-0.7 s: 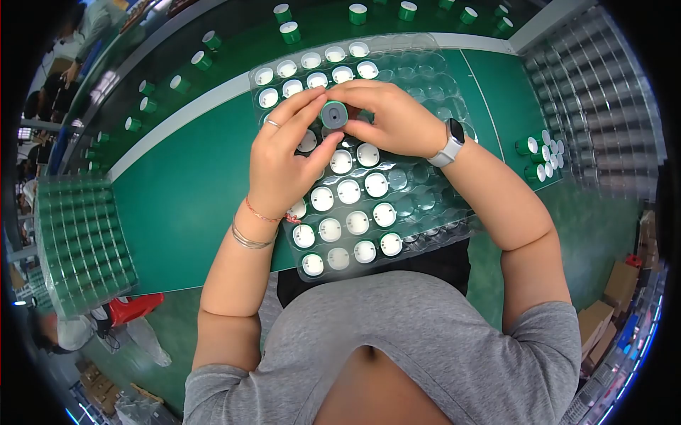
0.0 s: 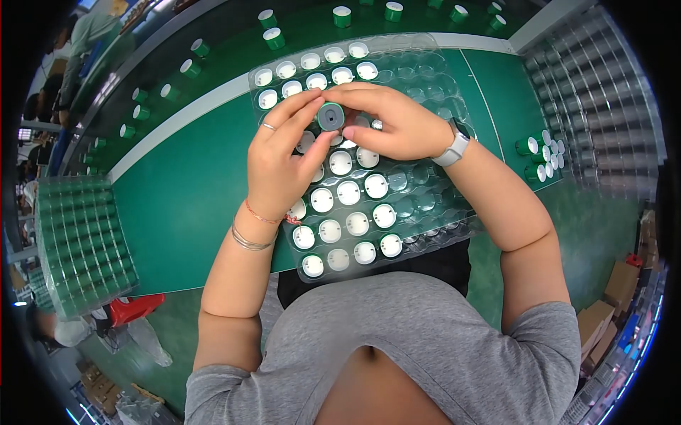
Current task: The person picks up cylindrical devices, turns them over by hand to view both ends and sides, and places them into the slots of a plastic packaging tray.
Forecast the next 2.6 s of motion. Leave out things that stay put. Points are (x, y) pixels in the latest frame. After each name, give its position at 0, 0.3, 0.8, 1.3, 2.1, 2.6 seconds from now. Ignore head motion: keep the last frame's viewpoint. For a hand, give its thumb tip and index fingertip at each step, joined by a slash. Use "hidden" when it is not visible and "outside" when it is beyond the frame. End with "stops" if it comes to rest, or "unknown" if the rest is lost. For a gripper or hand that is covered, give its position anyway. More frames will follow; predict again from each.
right hand: (349, 132)/(323, 105) (337, 132)/(318, 106) (334, 140)/(333, 122) (329, 134)/(334, 118) (352, 130)/(318, 92) (352, 129)/(328, 101)

